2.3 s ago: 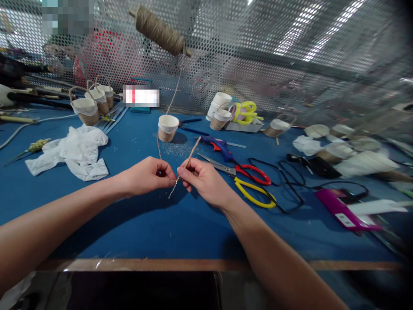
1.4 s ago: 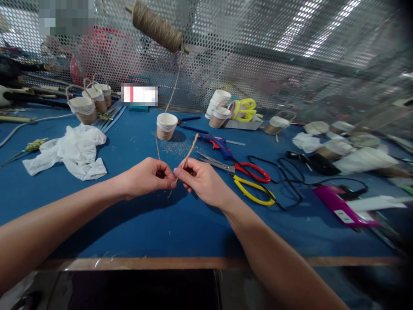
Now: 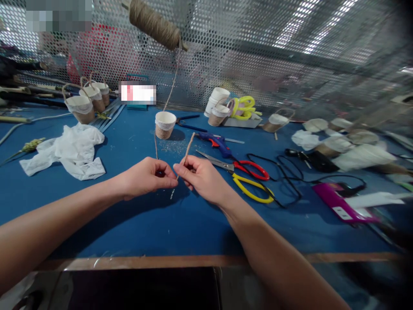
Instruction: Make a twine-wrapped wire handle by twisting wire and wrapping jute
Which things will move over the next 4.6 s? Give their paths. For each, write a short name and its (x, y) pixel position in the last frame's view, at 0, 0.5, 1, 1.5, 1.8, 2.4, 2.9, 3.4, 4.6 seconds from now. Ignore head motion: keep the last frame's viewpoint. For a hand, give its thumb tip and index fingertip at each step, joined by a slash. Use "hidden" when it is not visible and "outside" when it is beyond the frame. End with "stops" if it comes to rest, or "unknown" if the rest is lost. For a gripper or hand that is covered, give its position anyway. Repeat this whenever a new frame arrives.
left hand: (179, 182)/(172, 186) (179, 181)/(171, 185) (178, 181)/(172, 184) (179, 181)/(172, 181) (181, 179)/(172, 179) (177, 177)/(171, 177) (175, 176)/(169, 178) (183, 179)/(174, 182) (181, 178)/(175, 182)

